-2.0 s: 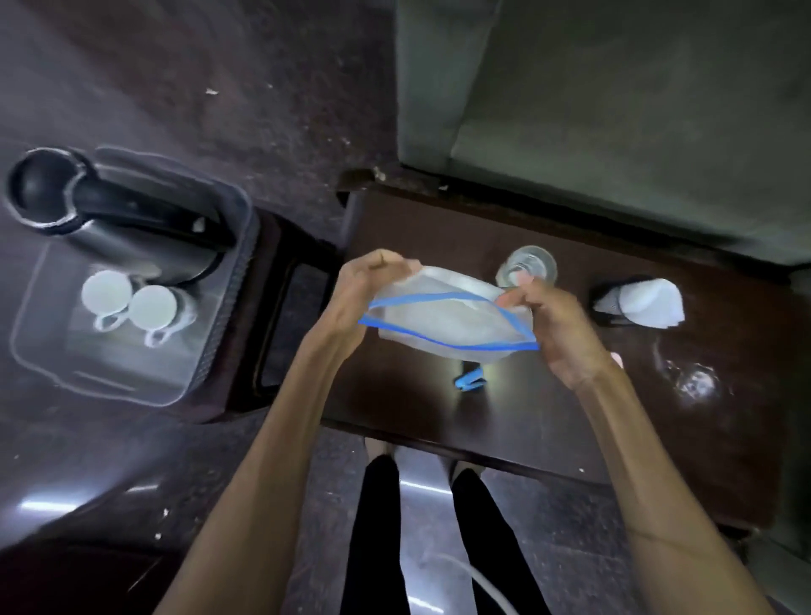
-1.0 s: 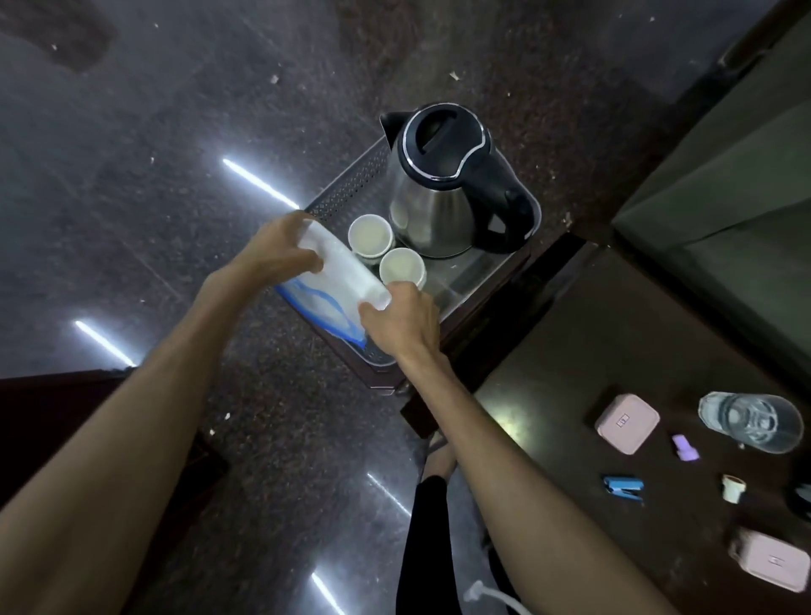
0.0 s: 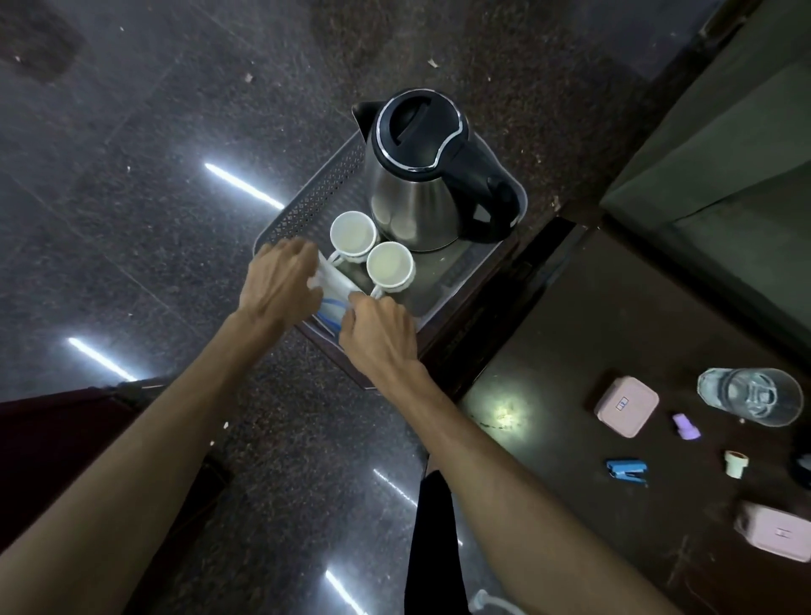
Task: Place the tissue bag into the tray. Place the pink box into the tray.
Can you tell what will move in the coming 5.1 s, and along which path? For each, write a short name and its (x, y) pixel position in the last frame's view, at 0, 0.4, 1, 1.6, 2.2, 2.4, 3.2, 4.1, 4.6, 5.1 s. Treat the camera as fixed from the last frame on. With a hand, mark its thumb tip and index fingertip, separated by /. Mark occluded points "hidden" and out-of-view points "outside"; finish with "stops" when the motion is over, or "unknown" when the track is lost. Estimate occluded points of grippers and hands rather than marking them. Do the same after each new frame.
pink box: (627, 406) (627, 406) (627, 406) (627, 406) (627, 406) (629, 406) (638, 401) (362, 296) (291, 238) (309, 245)
pink box: (776, 530) (776, 530) (776, 530) (776, 530) (769, 526) (745, 516) (704, 458) (427, 307) (325, 274) (326, 288)
left hand: (311, 289)/(306, 272) (328, 308)/(329, 288) (413, 302)/(405, 291) (569, 375)/(570, 365) (753, 502)/(737, 479) (720, 468)/(705, 438) (667, 445)/(654, 389) (396, 305)/(342, 267) (302, 266)/(284, 215) (317, 274)/(309, 213)
right hand: (352, 311)/(356, 307) (336, 339)/(358, 315) (440, 327)/(439, 311) (590, 400)/(588, 372) (803, 543)/outside (779, 535)/outside (721, 506)/(771, 452) (410, 309)/(424, 277) (294, 270)/(343, 255) (322, 275)/(356, 273)

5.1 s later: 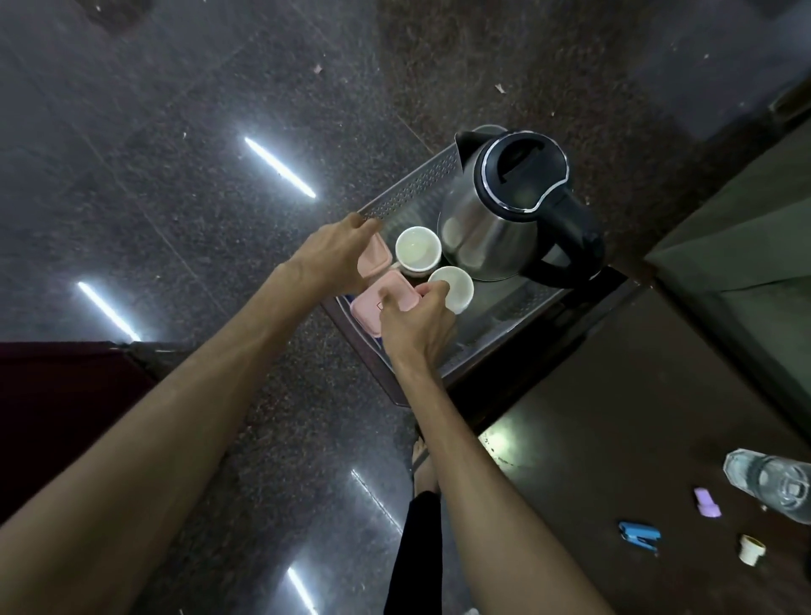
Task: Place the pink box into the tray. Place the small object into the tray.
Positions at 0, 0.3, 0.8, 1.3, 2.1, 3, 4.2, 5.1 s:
small blue stapler: (640, 535) (640, 535) (640, 535) (640, 535) hidden (657, 516) (405, 335) (390, 329)
small cream object with orange end: (751, 550) (751, 550) (751, 550) (751, 550) (751, 550) (724, 544) (433, 344) hidden
left hand: (377, 284)/(379, 223) (377, 291)/(377, 225) (382, 279)/(376, 225) (477, 347)/(473, 321) (700, 594)/(689, 557) (683, 541)/(682, 517) (423, 348)/(404, 330) (692, 510)/(689, 495)
right hand: (383, 288)/(416, 291) (392, 288)/(428, 282) (397, 300)/(422, 291) (491, 347)/(492, 342) outside (724, 552)/(732, 534) (430, 349)/(439, 331) (702, 515)/(698, 505)

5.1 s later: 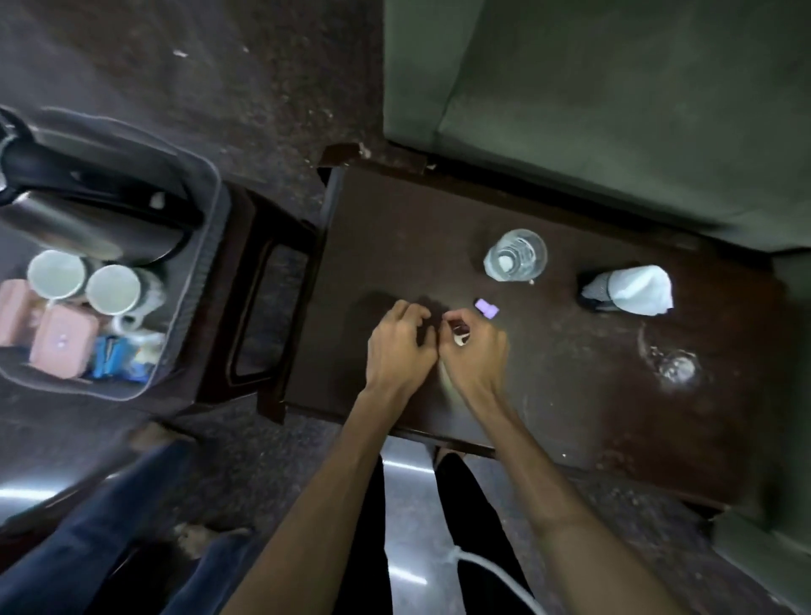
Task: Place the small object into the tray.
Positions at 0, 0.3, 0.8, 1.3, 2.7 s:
small purple object: (487, 308) (488, 309) (483, 314) (385, 282) (160, 321)
left hand: (429, 329)/(427, 318) (488, 322)/(484, 310) (494, 313)/(494, 303) (391, 291)/(383, 274) (137, 323)/(139, 323)
right hand: (444, 326)/(441, 321) (499, 319)/(505, 306) (493, 310)/(497, 315) (379, 285)/(387, 281) (150, 314)/(156, 292)

